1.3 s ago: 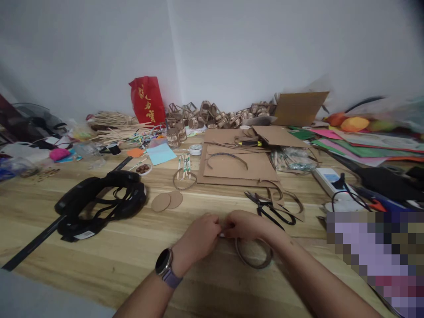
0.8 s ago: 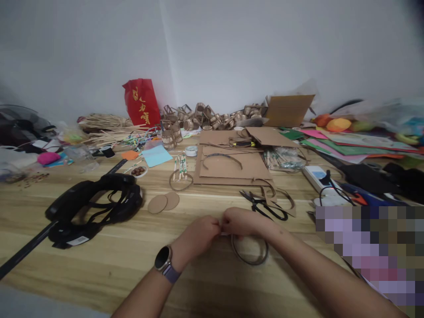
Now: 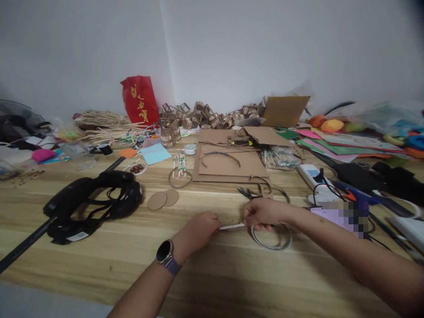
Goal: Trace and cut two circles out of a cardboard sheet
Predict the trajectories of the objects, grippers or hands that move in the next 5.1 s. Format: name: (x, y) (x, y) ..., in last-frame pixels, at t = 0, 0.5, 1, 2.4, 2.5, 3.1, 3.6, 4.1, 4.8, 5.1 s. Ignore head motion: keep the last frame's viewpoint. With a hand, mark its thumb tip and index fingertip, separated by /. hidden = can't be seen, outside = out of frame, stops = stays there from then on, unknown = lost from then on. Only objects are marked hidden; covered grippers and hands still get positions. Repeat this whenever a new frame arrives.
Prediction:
roll of thin white double-sided tape: (271, 233) (278, 240) (277, 241) (260, 240) (259, 242) (263, 246) (289, 249) (293, 252) stops
left hand: (215, 226)/(217, 235) (214, 228)/(222, 233) (214, 228)/(224, 234) (228, 234)/(227, 235) (228, 235)/(228, 236) (229, 236)/(232, 243) (229, 236)/(231, 241) (228, 235)/(238, 238) (226, 235)/(230, 238) (173, 195)/(171, 194)
right hand: (245, 227)/(250, 228) (253, 228)/(259, 236) (252, 229)/(259, 237) (232, 236)/(235, 234) (231, 237)/(234, 235) (234, 234)/(239, 236) (258, 237)/(266, 238) (262, 237)/(271, 243) (268, 236)/(271, 241) (267, 232)/(269, 238)

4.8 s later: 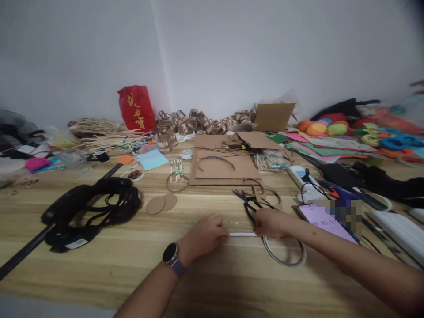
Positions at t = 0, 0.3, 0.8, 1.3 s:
brown cardboard circle: (156, 205) (161, 201) (170, 195) (213, 228)
left hand: (223, 235)/(227, 238) (171, 198)/(170, 198) (171, 203)/(170, 183) (211, 230)/(215, 228)

